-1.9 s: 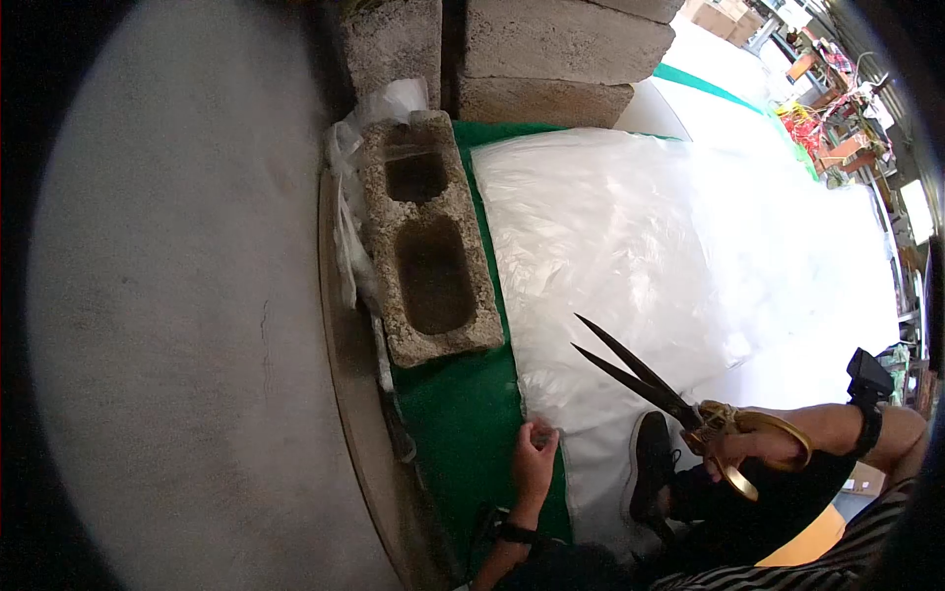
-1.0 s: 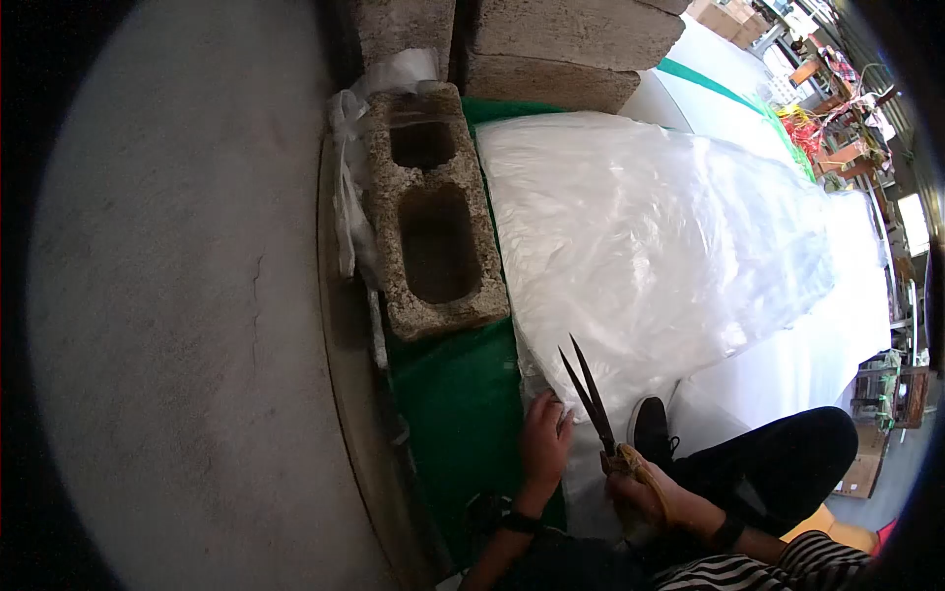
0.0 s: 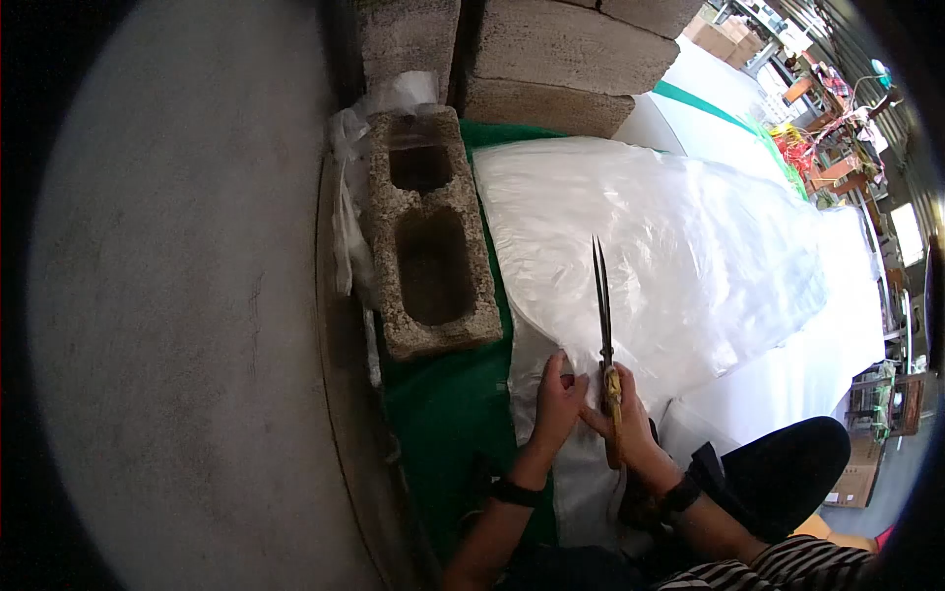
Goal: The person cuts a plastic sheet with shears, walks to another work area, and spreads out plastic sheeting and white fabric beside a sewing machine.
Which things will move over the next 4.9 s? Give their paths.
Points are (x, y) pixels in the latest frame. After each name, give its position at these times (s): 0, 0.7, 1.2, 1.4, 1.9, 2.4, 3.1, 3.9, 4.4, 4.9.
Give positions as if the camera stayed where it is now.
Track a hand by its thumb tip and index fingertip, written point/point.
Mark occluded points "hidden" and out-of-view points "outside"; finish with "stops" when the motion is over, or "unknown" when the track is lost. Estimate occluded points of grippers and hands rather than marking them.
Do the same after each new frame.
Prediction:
large gold-handled shears: (608, 358) (683, 332) (725, 336) (711, 351) (631, 382) (636, 373) (606, 436) (601, 524) (585, 514) (578, 510)
translucent plastic sheet: (642, 259) (648, 231) (682, 215) (700, 218) (655, 254) (661, 256) (646, 267) (646, 277) stops
left hand: (579, 373)/(565, 352) (547, 278)/(540, 266) (559, 171)/(542, 160) (561, 153)/(545, 144) (567, 377)/(566, 368) (527, 377)/(506, 367) (541, 400)/(546, 397) (544, 440)/(540, 449) (547, 442)/(547, 452) (547, 445)/(547, 457)
right hand: (586, 406)/(613, 367) (660, 366)/(661, 338) (700, 374)/(702, 344) (687, 391)/(690, 358) (611, 415)/(611, 401) (619, 413)/(631, 374) (595, 465)/(601, 445) (608, 560)/(598, 545) (589, 545)/(581, 526) (578, 537)/(580, 517)

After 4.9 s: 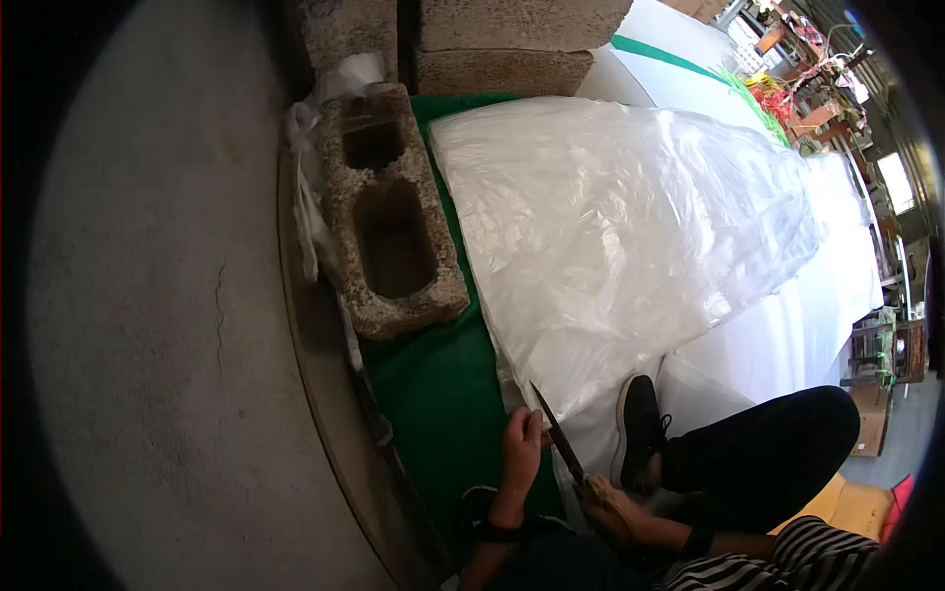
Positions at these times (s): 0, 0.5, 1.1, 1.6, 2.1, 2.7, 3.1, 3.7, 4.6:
large gold-handled shears: (579, 476) (570, 449) (560, 409) (546, 385) (532, 344) (515, 314) (514, 276) (498, 247) (485, 195)
translucent plastic sheet: (623, 229) (628, 229) (630, 225) (632, 220) (628, 221) (629, 216) (631, 215) (632, 209) (635, 200)
narrow white plastic strip: hidden (532, 395) (538, 394) (530, 385) (530, 382) (519, 365) (522, 340) (511, 326) (505, 295)
left hand: (537, 410)/(538, 423) (541, 410)/(544, 421) (547, 417)/(545, 431) (542, 418)/(544, 430) (538, 425)/(541, 439) (541, 426)/(543, 441) (547, 432)/(548, 449) (544, 433)/(548, 446) (547, 445)/(553, 456)
right hand: (582, 505)/(582, 483) (573, 476)/(570, 460) (565, 438)/(561, 429) (552, 408)/(549, 405) (535, 373)/(532, 369) (517, 331)/(512, 334) (510, 297)/(503, 308) (500, 259)/(494, 277) (483, 207)/(485, 229)

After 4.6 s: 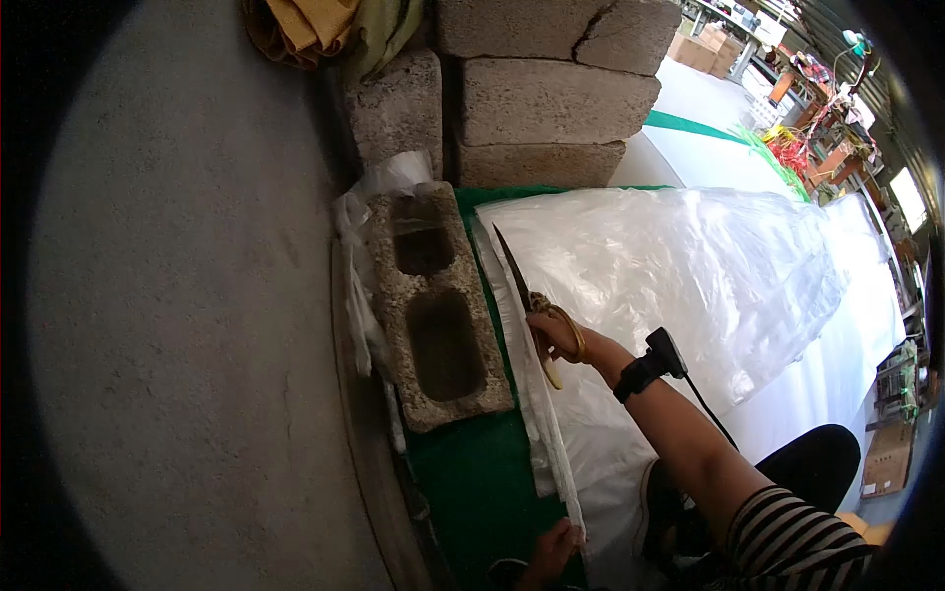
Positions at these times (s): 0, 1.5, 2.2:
large gold-handled shears: (529, 301) (517, 253) (632, 74)
translucent plastic sheet: (664, 295) (672, 288) (731, 273)
narrow white plastic strip: (543, 392) (540, 379) (323, 216)
left hand: (575, 525)/(580, 535) (576, 551)/(584, 542) (442, 406)/(393, 329)
right hand: (527, 313)/(527, 332) (512, 259)/(516, 276) (650, 104)/(646, 83)

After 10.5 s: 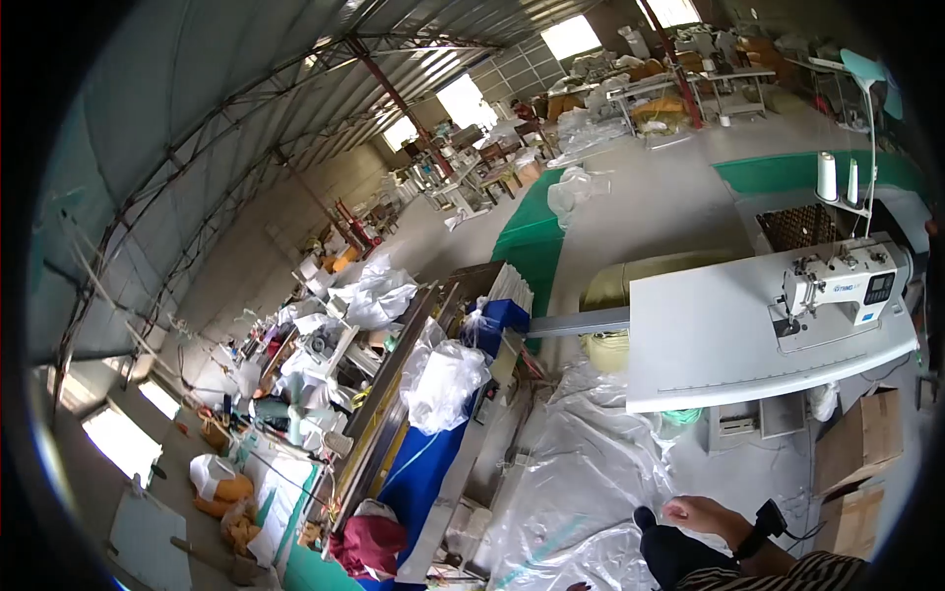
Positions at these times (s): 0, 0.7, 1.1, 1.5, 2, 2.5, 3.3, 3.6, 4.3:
left hand: (577, 590)/(579, 583) (529, 408)/(520, 402) (507, 329)/(500, 321) (510, 330)/(502, 324) (506, 329)/(504, 322) (502, 322)/(500, 315) (506, 326)/(502, 318) (499, 312)/(493, 304) (443, 231)/(441, 228)
right hand: (668, 516)/(668, 509) (620, 333)/(626, 323) (629, 332)/(640, 325) (614, 333)/(644, 323) (637, 336)/(647, 325) (645, 324)/(648, 323) (648, 330)/(653, 326) (644, 319)/(651, 317) (454, 218)/(447, 222)

